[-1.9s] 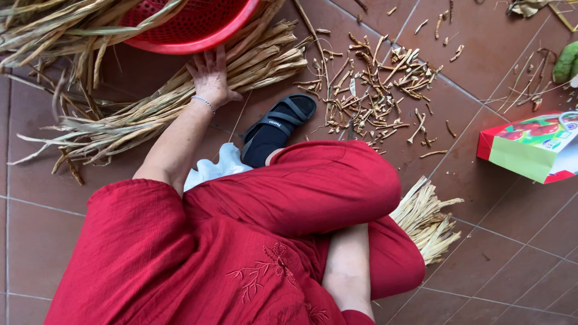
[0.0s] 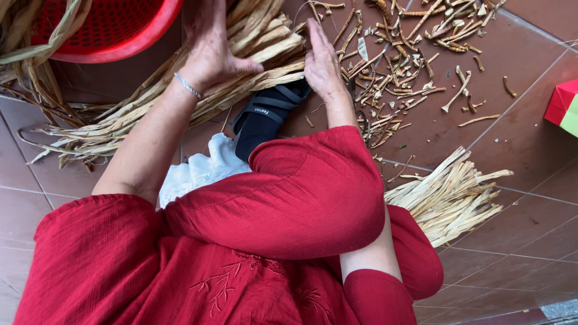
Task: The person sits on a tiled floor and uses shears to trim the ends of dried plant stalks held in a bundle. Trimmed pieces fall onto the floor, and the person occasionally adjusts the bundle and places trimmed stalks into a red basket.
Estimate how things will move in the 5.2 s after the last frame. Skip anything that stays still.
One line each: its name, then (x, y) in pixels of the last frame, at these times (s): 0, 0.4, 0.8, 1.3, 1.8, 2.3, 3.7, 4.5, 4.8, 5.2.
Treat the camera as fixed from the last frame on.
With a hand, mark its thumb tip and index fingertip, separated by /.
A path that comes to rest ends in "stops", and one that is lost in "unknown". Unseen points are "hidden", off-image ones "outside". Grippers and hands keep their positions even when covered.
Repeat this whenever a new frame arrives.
large bundle of dried stalks: hidden (178, 97) (173, 96) (176, 93) (165, 85) (192, 96) (302, 220) (275, 130) (272, 134) (273, 160)
single dried stalk: (314, 13) (314, 13) (314, 13) (314, 13) outside (419, 55) outside outside outside outside
right hand: (307, 44)/outside (306, 57)/(320, 41) (284, 63)/(295, 50) (277, 57)/(277, 18) (316, 37)/(312, 14) (406, 59)/(420, 46) (397, 191)/(390, 186) (362, 251)/(369, 263) (382, 252)/(385, 261) (374, 247)/(384, 248)

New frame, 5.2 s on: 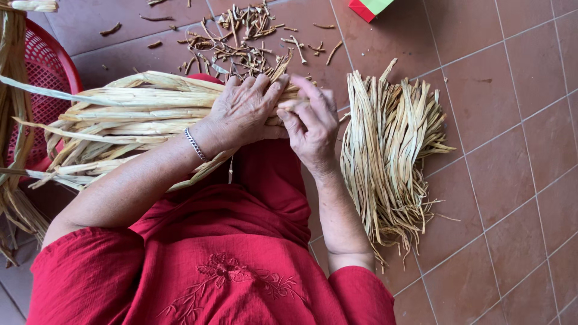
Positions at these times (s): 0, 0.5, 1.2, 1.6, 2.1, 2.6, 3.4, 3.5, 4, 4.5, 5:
single dried stalk: (278, 95) (275, 94) (273, 97) (281, 95) (277, 110) (275, 113) (274, 110) (271, 113) (280, 106) (278, 114) (281, 101)
left hand: (283, 135)/(283, 80) (283, 124)/(279, 88) (281, 122)/(284, 106) (280, 113)/(274, 100) (275, 94)/(270, 93) (271, 85)/(260, 86) (264, 111)/(275, 89) (257, 121)/(275, 86) (267, 99)/(277, 90) (278, 94)/(278, 84) (276, 112)/(282, 79)
right hand: (276, 109)/(286, 106) (274, 101)/(283, 97) (278, 99)/(278, 84) (291, 93)/(290, 91) (279, 113)/(277, 106) (274, 125)/(274, 121) (273, 120)/(275, 117) (270, 115)/(280, 116) (284, 109)/(298, 103) (274, 129)/(280, 125) (284, 127)/(291, 115)

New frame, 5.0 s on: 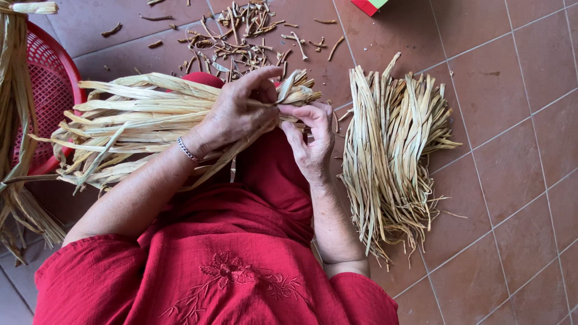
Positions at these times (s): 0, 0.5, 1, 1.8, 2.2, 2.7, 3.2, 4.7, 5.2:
large bundle of dried stalks: (176, 113) (171, 110) (172, 110) (204, 119) (206, 115) (201, 121) (183, 114) (206, 56) outside
single dried stalk: (281, 97) (281, 109) (272, 101) (248, 34) (244, 27) (238, 29) (215, 36) outside hidden
left hand: (276, 109)/(282, 75) (277, 111)/(278, 99) (273, 120)/(280, 83) (261, 62)/(241, 12) (254, 57)/(238, 14) (246, 54)/(225, 14) (220, 50)/(201, 15) (217, 134)/(150, 51) outside
right hand: (285, 124)/(291, 112) (282, 117)/(287, 106) (279, 123)/(280, 115) (273, 47)/(277, 43) (269, 39)/(270, 37) (257, 46)/(258, 34) (238, 50)/(237, 39) (232, 28)/(224, 7) (170, 10)/outside

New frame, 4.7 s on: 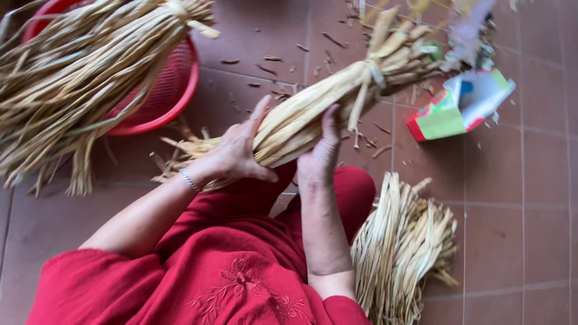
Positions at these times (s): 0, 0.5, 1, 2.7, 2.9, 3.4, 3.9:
large bundle of dried stalks: (303, 117) (45, 128) (20, 74) hidden hidden hidden hidden
small bunch of dried stalks: hidden hidden hidden (377, 227) (377, 222) (375, 214) (384, 143)
left hand: (274, 175)/(264, 94) (89, 122)/(64, 88) (70, 40)/(70, 35) (315, 84)/(317, 73) (320, 86)/(323, 84) (324, 119)/(326, 117) (386, 120)/(386, 103)
right hand: (337, 111)/(332, 93) (305, 82)/(298, 70) (298, 97)/(293, 97) (354, 225)/(400, 231) (361, 221)/(398, 224) (371, 209)/(375, 211) (377, 150)/(369, 148)

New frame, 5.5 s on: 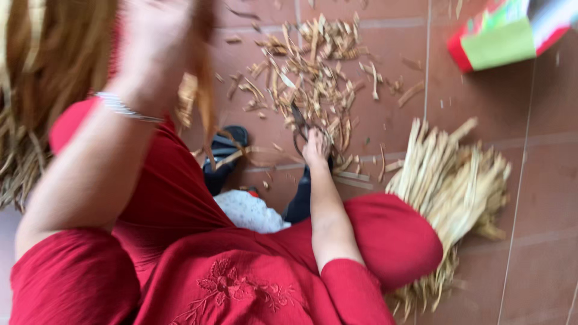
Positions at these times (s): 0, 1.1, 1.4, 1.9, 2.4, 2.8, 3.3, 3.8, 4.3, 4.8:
small bunch of dried stalks: (203, 72) (267, 79) (280, 97) (286, 104) (283, 116) (289, 127) (283, 120) (283, 112) (276, 106) (277, 108)
metal shears: (304, 129) (364, 74) (337, 101) (338, 109) (363, 100) (370, 109) (375, 111) (355, 103) (331, 101) (331, 100)
left hand: outside (308, 31)/(304, 30) (320, 65)/(320, 65) (327, 75)/(323, 81) (325, 90)/(326, 94) (331, 110)/(346, 96) (324, 96)/(319, 101) (328, 83)/(330, 78) (323, 76)/(317, 81) (322, 79)/(314, 90)
right hand: (305, 136)/(310, 116) (364, 94)/(352, 55) (337, 118)/(327, 78) (333, 122)/(333, 89) (361, 110)/(355, 80) (347, 105)/(357, 94) (357, 106)/(353, 104) (346, 101)/(338, 87) (324, 110)/(325, 87) (328, 108)/(321, 110)

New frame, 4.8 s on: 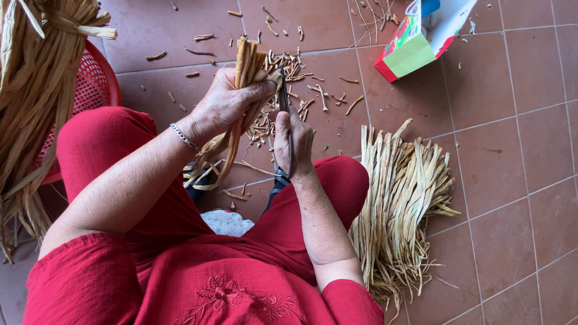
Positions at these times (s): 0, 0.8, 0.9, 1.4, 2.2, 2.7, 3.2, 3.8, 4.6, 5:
small bunch of dried stalks: (238, 117) (248, 134) (248, 135) (249, 138) (236, 120) (236, 120) (240, 130) (246, 129) (235, 120) (236, 121)
metal shears: (284, 108) (297, 108) (299, 109) (312, 106) (284, 106) (282, 108) (306, 110) (308, 107) (295, 101) (293, 101)
left hand: (272, 89)/(267, 99) (276, 124)/(279, 88) (273, 124)/(281, 103) (282, 128)/(283, 134) (270, 93)/(270, 92) (269, 94)/(267, 95) (278, 102)/(283, 100) (281, 119)/(280, 99) (266, 87)/(269, 80) (263, 85)/(264, 81)
right hand: (283, 114)/(278, 119) (276, 108)/(280, 101) (279, 107)/(282, 100) (295, 106)/(296, 100) (282, 108)/(273, 104) (282, 111)/(271, 110) (284, 105)/(290, 105) (286, 103)/(286, 103) (294, 100)/(277, 91) (296, 102)/(277, 100)

